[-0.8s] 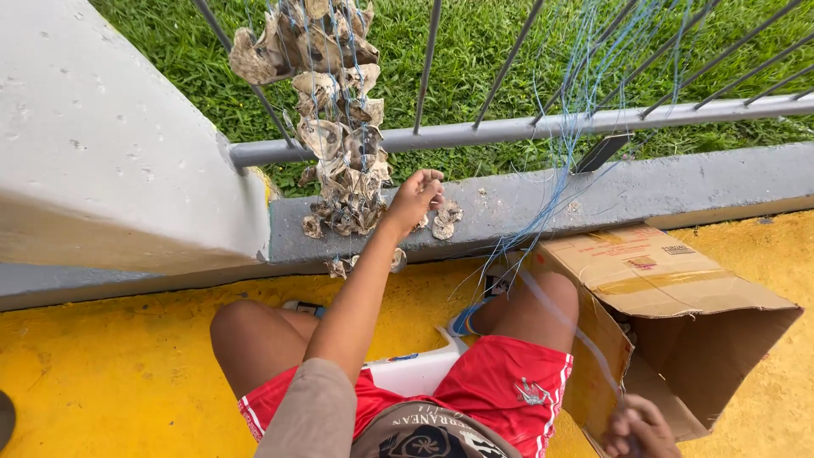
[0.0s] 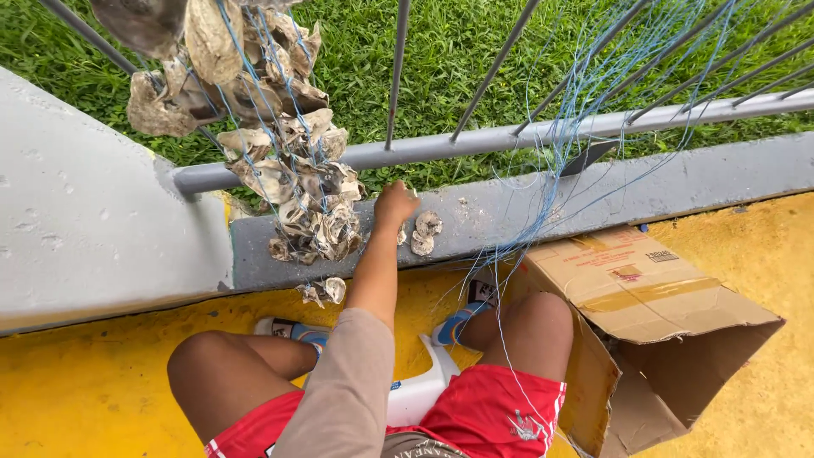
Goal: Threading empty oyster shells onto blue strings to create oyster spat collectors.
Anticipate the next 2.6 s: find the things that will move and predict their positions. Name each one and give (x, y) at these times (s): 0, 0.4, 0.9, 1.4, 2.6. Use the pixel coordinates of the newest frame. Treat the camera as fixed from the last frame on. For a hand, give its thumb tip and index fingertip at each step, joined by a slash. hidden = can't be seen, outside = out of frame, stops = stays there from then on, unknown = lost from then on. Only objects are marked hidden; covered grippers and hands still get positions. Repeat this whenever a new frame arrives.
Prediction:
white oyster shell: hidden (398, 238) (393, 329) (378, 337) hidden
blue string: (562, 367) (549, 364) (454, 373) (424, 383) (511, 378)
left hand: (412, 201)/(403, 194) (371, 232)/(399, 208) (381, 327)/(386, 292) (384, 346)/(379, 327) (413, 212)/(420, 203)

